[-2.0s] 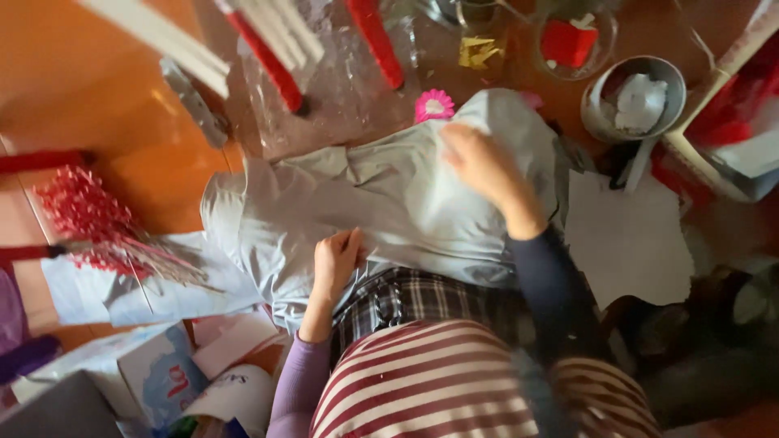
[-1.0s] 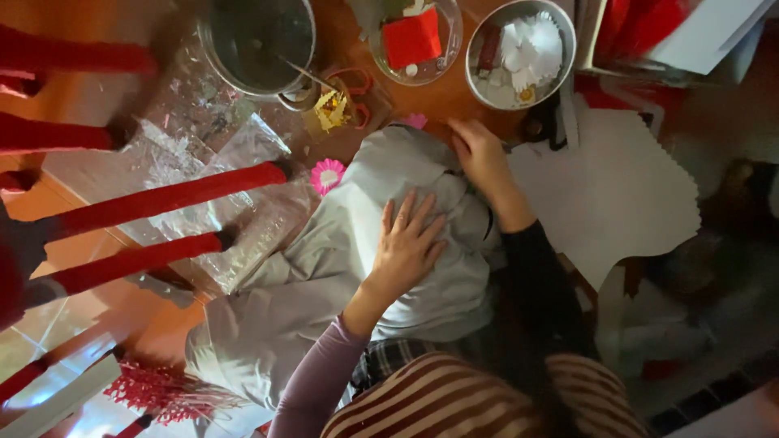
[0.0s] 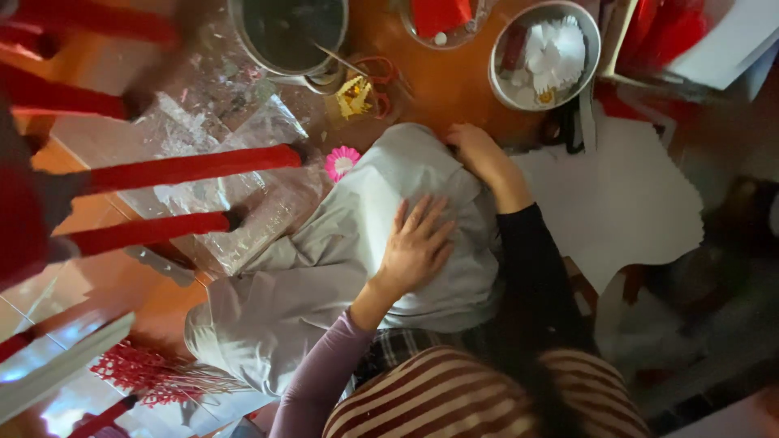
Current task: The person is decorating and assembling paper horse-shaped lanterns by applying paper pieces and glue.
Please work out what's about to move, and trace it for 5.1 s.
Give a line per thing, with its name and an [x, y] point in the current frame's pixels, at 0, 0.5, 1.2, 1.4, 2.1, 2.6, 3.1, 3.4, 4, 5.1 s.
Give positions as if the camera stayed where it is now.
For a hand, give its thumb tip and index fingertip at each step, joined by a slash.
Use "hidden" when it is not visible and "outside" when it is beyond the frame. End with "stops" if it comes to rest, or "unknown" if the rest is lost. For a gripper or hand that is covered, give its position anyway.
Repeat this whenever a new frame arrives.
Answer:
left hand: [449, 248]/[453, 218] [401, 311]/[401, 288] [295, 317]/[291, 306] [269, 311]/[265, 300] [263, 309]/[232, 307] [258, 307]/[232, 298] outside outside outside outside
right hand: [456, 152]/[447, 146] [367, 105]/[361, 100] [327, 106]/[311, 90] [308, 112]/[298, 98] [383, 108]/[386, 106] [511, 103]/[511, 92] [177, 157]/[163, 126] unknown

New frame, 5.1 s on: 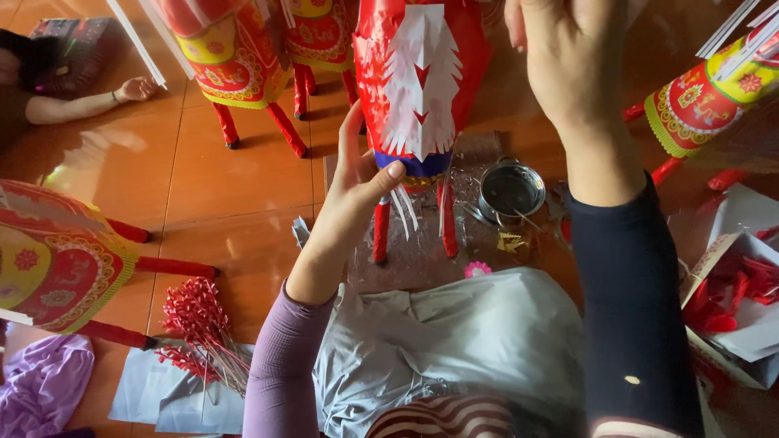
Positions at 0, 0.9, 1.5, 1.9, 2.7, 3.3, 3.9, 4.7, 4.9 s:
silver-blue marker pen: hidden hidden hidden hidden [565, 314] [545, 331] stops
red folded paper ear: hidden hidden hidden hidden hidden [717, 354] [723, 348] [697, 326] [707, 332]
left hand: [402, 165]/[363, 100] [397, 160]/[359, 97] [405, 150]/[364, 88] [402, 150]/[361, 89] [415, 361]/[419, 362] [399, 337]/[402, 336] [403, 338]/[407, 337] stops

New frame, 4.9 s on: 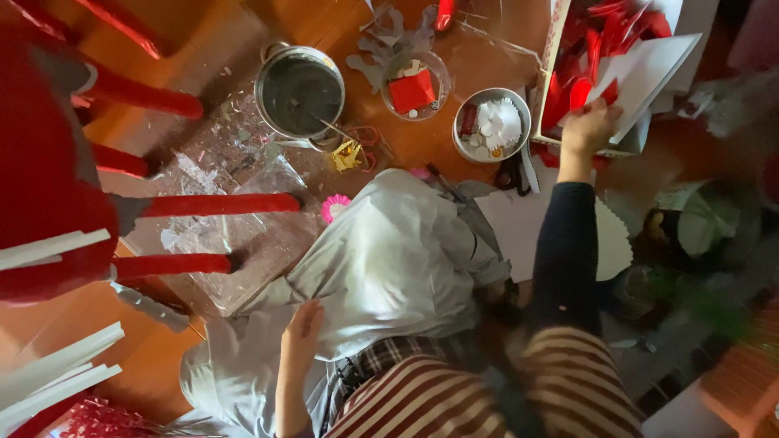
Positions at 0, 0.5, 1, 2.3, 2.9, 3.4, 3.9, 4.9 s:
red folded paper ear: [579, 94] [339, 274] [282, 268] [268, 330] [298, 340] [305, 314] [299, 313] [265, 294]
red folded paper ear: [609, 92] hidden hidden [272, 254] stops
left hand: [319, 314]/[318, 301] [334, 279]/[321, 263] [272, 279]/[272, 275] [274, 326]/[283, 322] [305, 335]/[316, 336] [299, 325]/[309, 319] [293, 320]/[304, 316] [273, 313]/[273, 298]
right hand: [581, 107]/[593, 102] [360, 258]/[353, 258] [279, 148]/[276, 120] [277, 328]/[259, 341] [308, 329]/[299, 333] [349, 158]/[336, 152] [342, 156]/[328, 151] [290, 275]/[274, 252]

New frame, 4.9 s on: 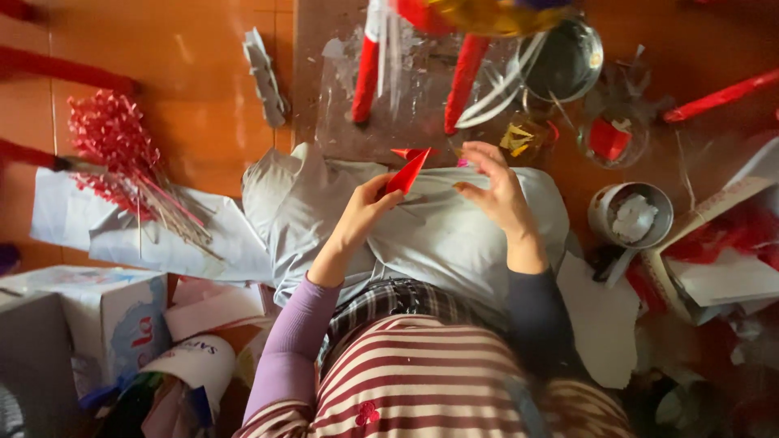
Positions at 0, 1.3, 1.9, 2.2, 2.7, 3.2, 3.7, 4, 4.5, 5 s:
red folded paper ear: [407, 174] [404, 172] [412, 176] [415, 181] [411, 184] [393, 146] [391, 146] stops
red folded paper ear: [405, 153] [405, 153] [405, 153] [405, 153] [405, 153] [405, 153] [410, 159] [413, 162] [419, 170] [407, 183]
small gold foil cutout: [460, 186] hidden hidden [416, 187] [413, 191] hidden hidden hidden hidden hidden
left hand: [400, 193]/[404, 183] [395, 178]/[397, 180] [404, 184]/[405, 180] [405, 190]/[405, 186] [403, 192]/[403, 191] [385, 157]/[385, 146] [423, 176]/[424, 158] [415, 178]/[411, 168] [400, 168]/[404, 160] [391, 183]/[398, 185]
right hand: [461, 183]/[463, 155] [453, 181]/[430, 170] [425, 193]/[416, 178] [428, 192]/[418, 176] [430, 192]/[420, 179] [467, 172]/[464, 152] [509, 82]/[526, 74] [507, 82]/[531, 62] [456, 192]/[445, 157] [455, 196]/[425, 187]

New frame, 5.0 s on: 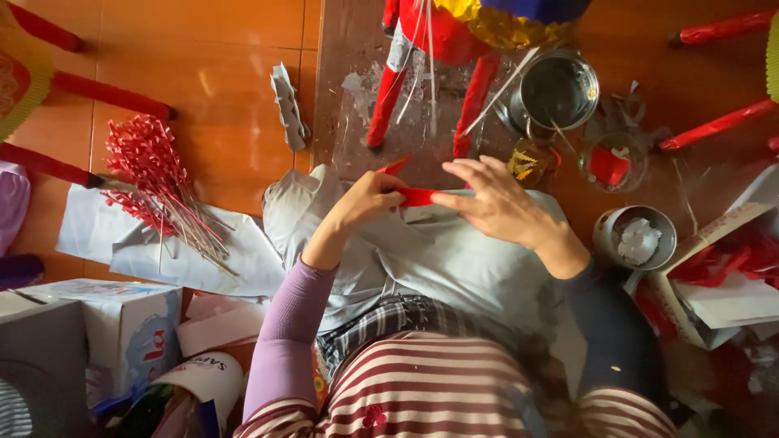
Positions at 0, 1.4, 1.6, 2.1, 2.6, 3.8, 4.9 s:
red folded paper ear: [416, 197] [436, 196] [438, 194] [436, 192] [443, 189] [435, 194] hidden
small gold foil cutout: hidden [453, 204] [450, 196] [445, 198] [448, 186] [438, 189] hidden
left hand: [401, 197]/[408, 200] [424, 202]/[440, 208] [426, 205]/[443, 207] [423, 207]/[431, 196] [424, 203]/[431, 189] [427, 200]/[429, 194] [391, 190]/[394, 180]
right hand: [462, 208]/[435, 199] [459, 201]/[479, 201] [457, 195]/[471, 190] [451, 199]/[449, 196] [438, 193]/[439, 185] [446, 187]/[435, 187] [565, 140]/[570, 133]

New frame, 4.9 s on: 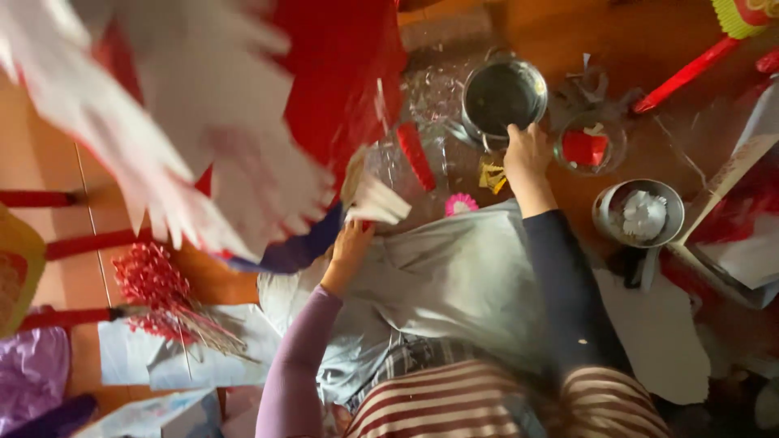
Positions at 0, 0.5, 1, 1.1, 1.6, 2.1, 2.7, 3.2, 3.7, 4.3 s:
red folded paper ear: hidden [356, 206] [354, 226] [351, 227] [339, 209] [328, 214] [333, 209] [324, 207] [331, 214] [379, 215]
red folded paper ear: hidden [368, 206] [363, 233] [362, 233] [353, 214] [339, 212] [340, 213] [338, 215] [341, 221] [401, 214]
glue swab stick: hidden [495, 111] [477, 115] [476, 117] [469, 181] [401, 243] [402, 237] [404, 235] [500, 138] [509, 156]
left hand: [368, 230]/[369, 219] [371, 228]/[367, 226] [371, 241]/[374, 240] [369, 241]/[374, 241] [360, 222]/[369, 220] [351, 227]/[360, 219] [339, 233]/[350, 226] [337, 238]/[347, 226] [352, 239]/[350, 233] [398, 255]/[399, 243]
right hand: [509, 140]/[511, 132] [519, 145]/[513, 133] [498, 141]/[496, 131] [497, 142]/[493, 133] [510, 212]/[501, 205] [452, 251]/[443, 244] [447, 245]/[439, 238] [441, 241]/[437, 233] [527, 170]/[522, 161] [404, 243]/[402, 232]

